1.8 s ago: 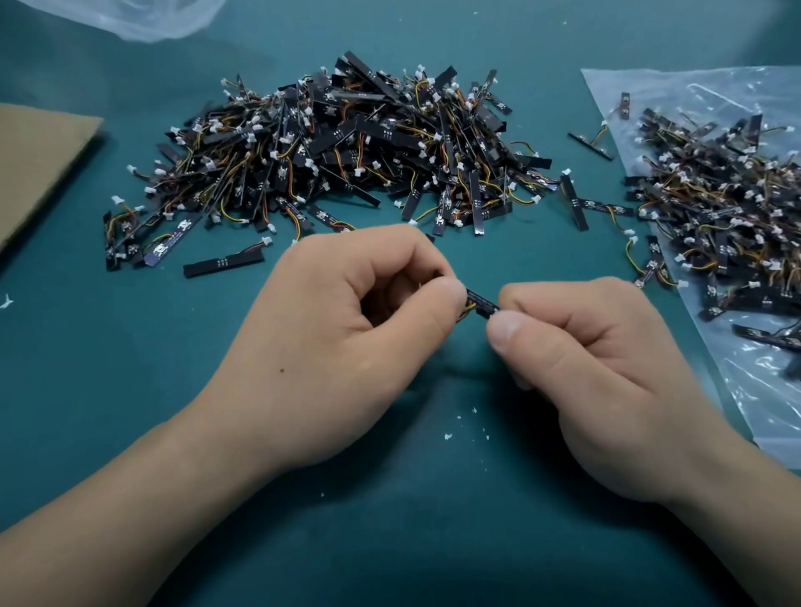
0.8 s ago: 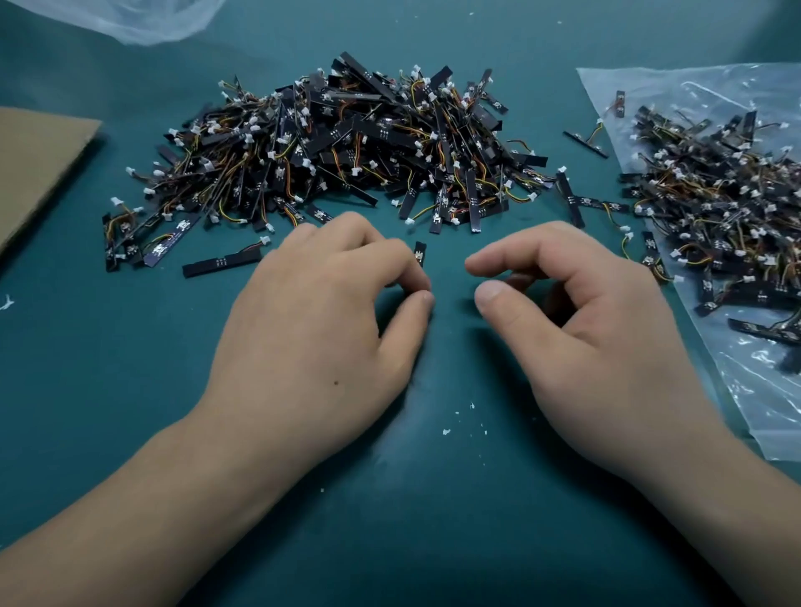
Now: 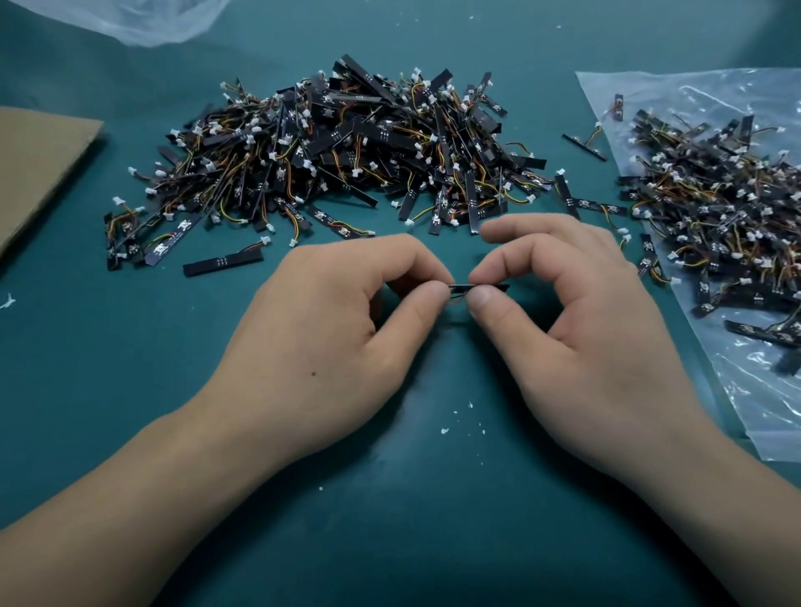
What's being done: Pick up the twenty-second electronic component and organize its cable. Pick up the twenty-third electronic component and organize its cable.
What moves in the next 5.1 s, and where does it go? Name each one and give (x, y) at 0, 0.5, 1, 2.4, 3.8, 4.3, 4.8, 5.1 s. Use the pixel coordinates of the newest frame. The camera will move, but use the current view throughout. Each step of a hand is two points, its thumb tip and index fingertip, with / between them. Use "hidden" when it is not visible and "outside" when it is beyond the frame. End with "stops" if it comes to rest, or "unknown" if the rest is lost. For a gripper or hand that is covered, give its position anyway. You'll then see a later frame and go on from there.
black circuit strip with cable: (473, 288) (452, 288) (451, 301) (456, 311) hidden hidden hidden hidden
left hand: (447, 286)/(451, 295) (436, 266)/(434, 293) (433, 292)/(420, 309) (437, 286)/(431, 308) (396, 290)/(389, 239) (365, 291)/(366, 160) (382, 293)/(433, 244) (377, 289)/(426, 275)
right hand: (471, 294)/(477, 293) (466, 302)/(469, 336) (462, 310)/(477, 351) (469, 323)/(480, 362) (471, 300)/(443, 298) (460, 314)/(442, 315) (448, 325)/(436, 320) (448, 327)/(435, 321)

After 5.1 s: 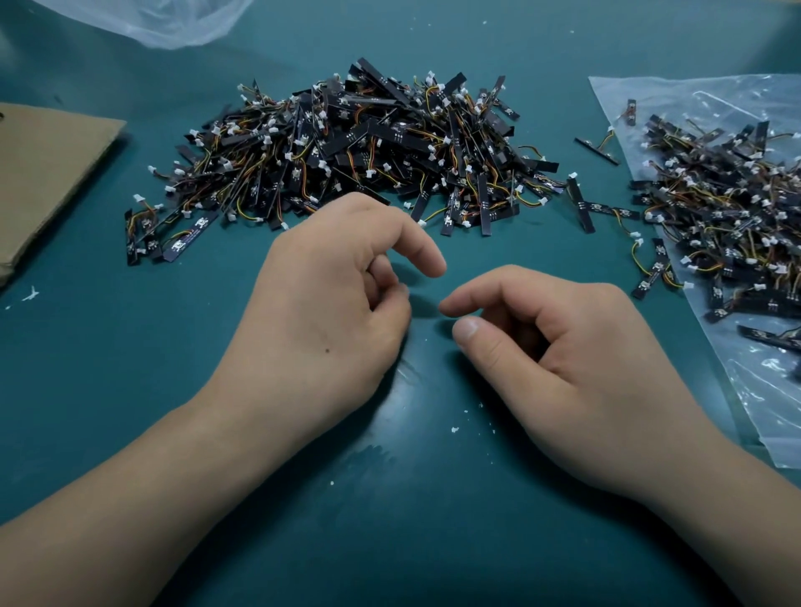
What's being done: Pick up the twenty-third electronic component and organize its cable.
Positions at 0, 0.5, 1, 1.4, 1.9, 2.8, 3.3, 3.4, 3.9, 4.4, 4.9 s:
black circuit strip with cable: hidden (395, 291) (425, 294) (456, 298) (466, 314) (480, 304) (470, 298) (469, 294) (468, 280) (463, 269) (457, 257)
left hand: (390, 288)/(440, 275) (378, 282)/(425, 269) (417, 256)/(436, 257) (443, 242)/(443, 242) (449, 285)/(474, 277) (470, 294)/(474, 316) (463, 295)/(452, 324) (463, 294)/(451, 321) (463, 286)/(455, 314) (458, 275)/(454, 300) (449, 272)/(444, 295)
right hand: (461, 327)/(447, 321) (462, 330)/(448, 323) (460, 328)/(448, 323) (462, 315)/(467, 341) (485, 293)/(484, 339) (496, 285)/(486, 329) (486, 288)/(482, 329) (486, 285)/(480, 328) (490, 279)/(482, 320) (480, 267)/(475, 300) (479, 256)/(482, 294)

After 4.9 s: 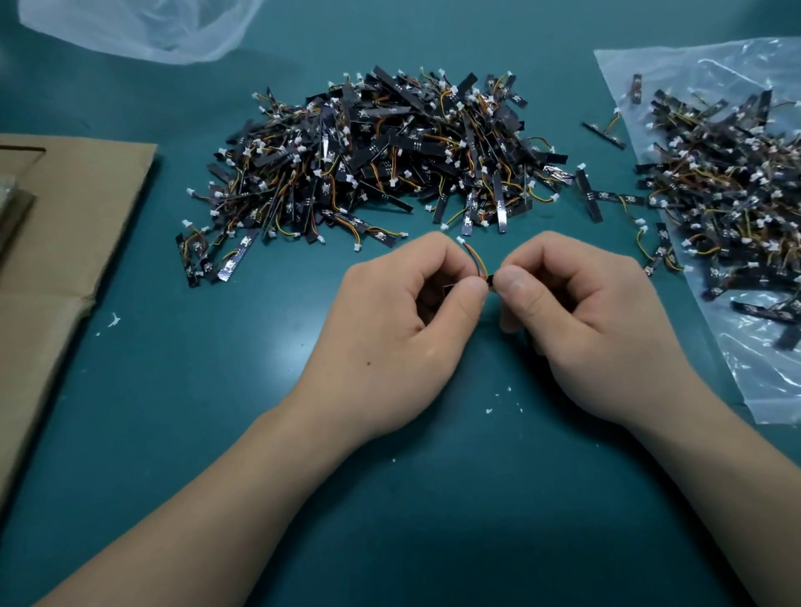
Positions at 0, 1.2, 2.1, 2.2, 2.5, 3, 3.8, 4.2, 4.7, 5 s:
black circuit strip with cable: (376, 233) (376, 233) (376, 233) (376, 233) (376, 233) (376, 233) hidden hidden (469, 280) (473, 261)
left hand: (477, 281)/(473, 301) (462, 269)/(476, 284) (461, 264)/(476, 280) (460, 264)/(476, 283) (465, 271)/(486, 289) (472, 272)/(494, 290) (393, 260)/(425, 252) (454, 260)/(477, 271) (475, 262)/(473, 266) (462, 246)/(461, 249)
right hand: (502, 265)/(504, 297) (502, 256)/(502, 290) (495, 258)/(495, 288) (497, 257)/(494, 288) (507, 266)/(537, 314) (516, 271)/(541, 318) (529, 239)/(508, 233) (476, 285)/(463, 274) (480, 277)/(474, 253) (482, 270)/(480, 275)

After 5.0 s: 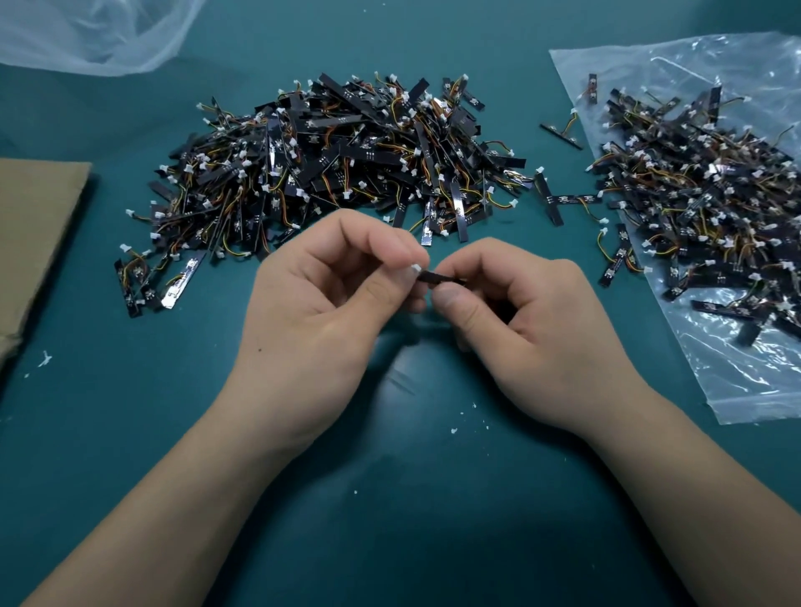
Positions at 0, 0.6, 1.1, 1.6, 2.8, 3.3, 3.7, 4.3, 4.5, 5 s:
black circuit strip with cable: (433, 277) (425, 284) (444, 277) (442, 286) (443, 293) (444, 278) (443, 282) (442, 281) stops
left hand: (414, 266)/(408, 273) (410, 263)/(407, 240) (437, 281)/(422, 276) (419, 272)/(416, 254) (422, 274)/(449, 283) (430, 282)/(447, 276) (428, 286)/(439, 294) (426, 285)/(438, 294) (426, 284)/(438, 291) (424, 282)/(437, 277)
right hand: (439, 287)/(438, 292) (436, 292)/(441, 296) (446, 287)/(448, 289) (445, 293)/(459, 312) (461, 269)/(462, 318) (463, 273)/(456, 307) (461, 275)/(452, 307) (460, 275)/(453, 307) stops

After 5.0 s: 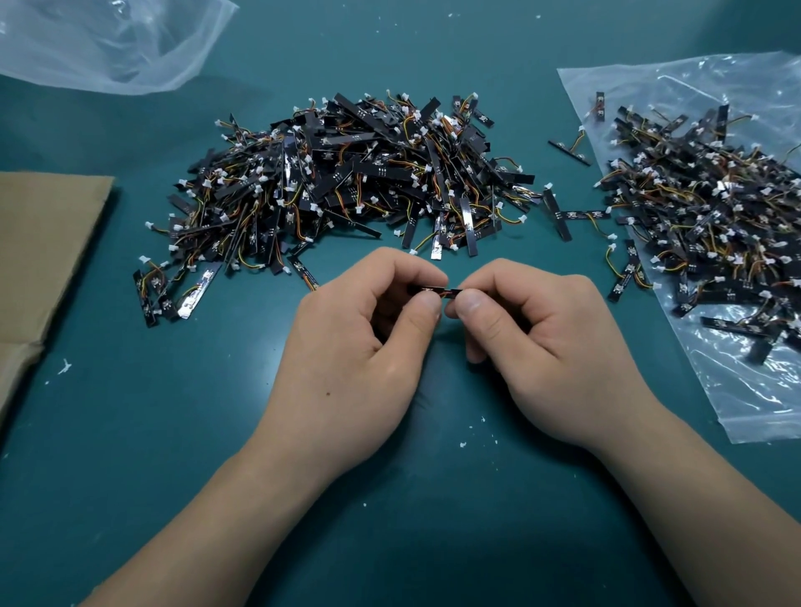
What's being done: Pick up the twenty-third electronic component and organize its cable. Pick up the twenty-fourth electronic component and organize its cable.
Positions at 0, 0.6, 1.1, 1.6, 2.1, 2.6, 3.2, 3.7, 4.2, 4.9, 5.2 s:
black circuit strip with cable: (448, 292) (437, 293) (445, 287) (447, 292) (447, 305) (457, 313) (462, 290) hidden hidden hidden hidden
black circuit strip with cable: (304, 273) (304, 273) (304, 273) (304, 273) (304, 273) (304, 273) (304, 273) (362, 303) (417, 331) (433, 298) (439, 295)
left hand: (434, 296)/(448, 291) (417, 286)/(428, 301) (424, 277)/(436, 293) (434, 295)/(441, 311) (437, 297)/(437, 317) (445, 303)/(446, 325) (419, 288)/(440, 253) (400, 320)/(380, 213) (381, 318)/(399, 238) (419, 292)/(434, 274) (425, 286)/(431, 273)
right hand: (465, 292)/(457, 317) (455, 284)/(448, 314) (465, 280)/(454, 308) (467, 286)/(460, 317) (463, 304)/(465, 347) (475, 313)/(493, 357) (495, 297)/(507, 352) (455, 302)/(436, 306) (427, 331)/(430, 325) (446, 312)/(452, 304) (455, 297)/(460, 318)

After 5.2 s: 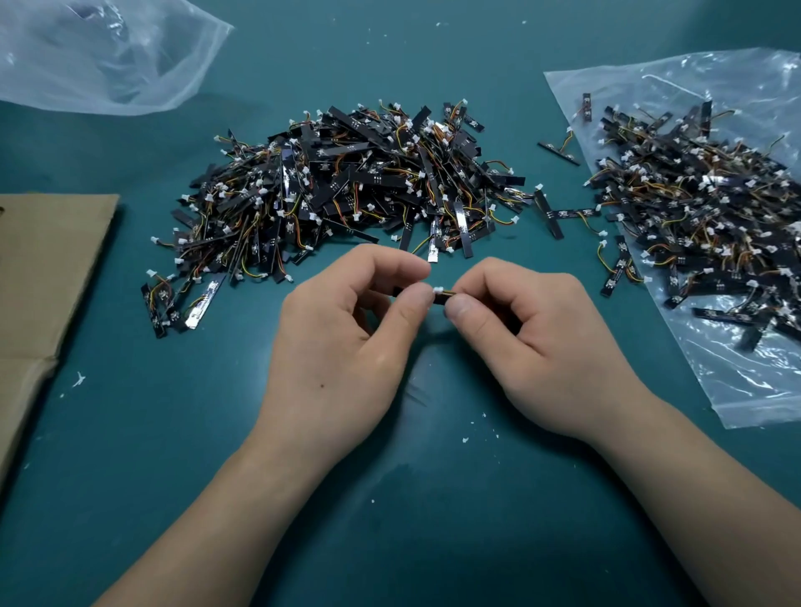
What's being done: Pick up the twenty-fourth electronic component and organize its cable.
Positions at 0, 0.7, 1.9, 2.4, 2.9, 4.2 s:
left hand: (424, 288)/(429, 276) (438, 297)/(434, 316) (432, 293)/(430, 300) (435, 296)/(433, 301) (428, 292)/(429, 295) (434, 294)/(434, 300)
right hand: (453, 298)/(459, 318) (465, 285)/(462, 311) (464, 293)/(463, 292) (468, 283)/(458, 283) (446, 312)/(456, 312) (454, 290)/(461, 299)

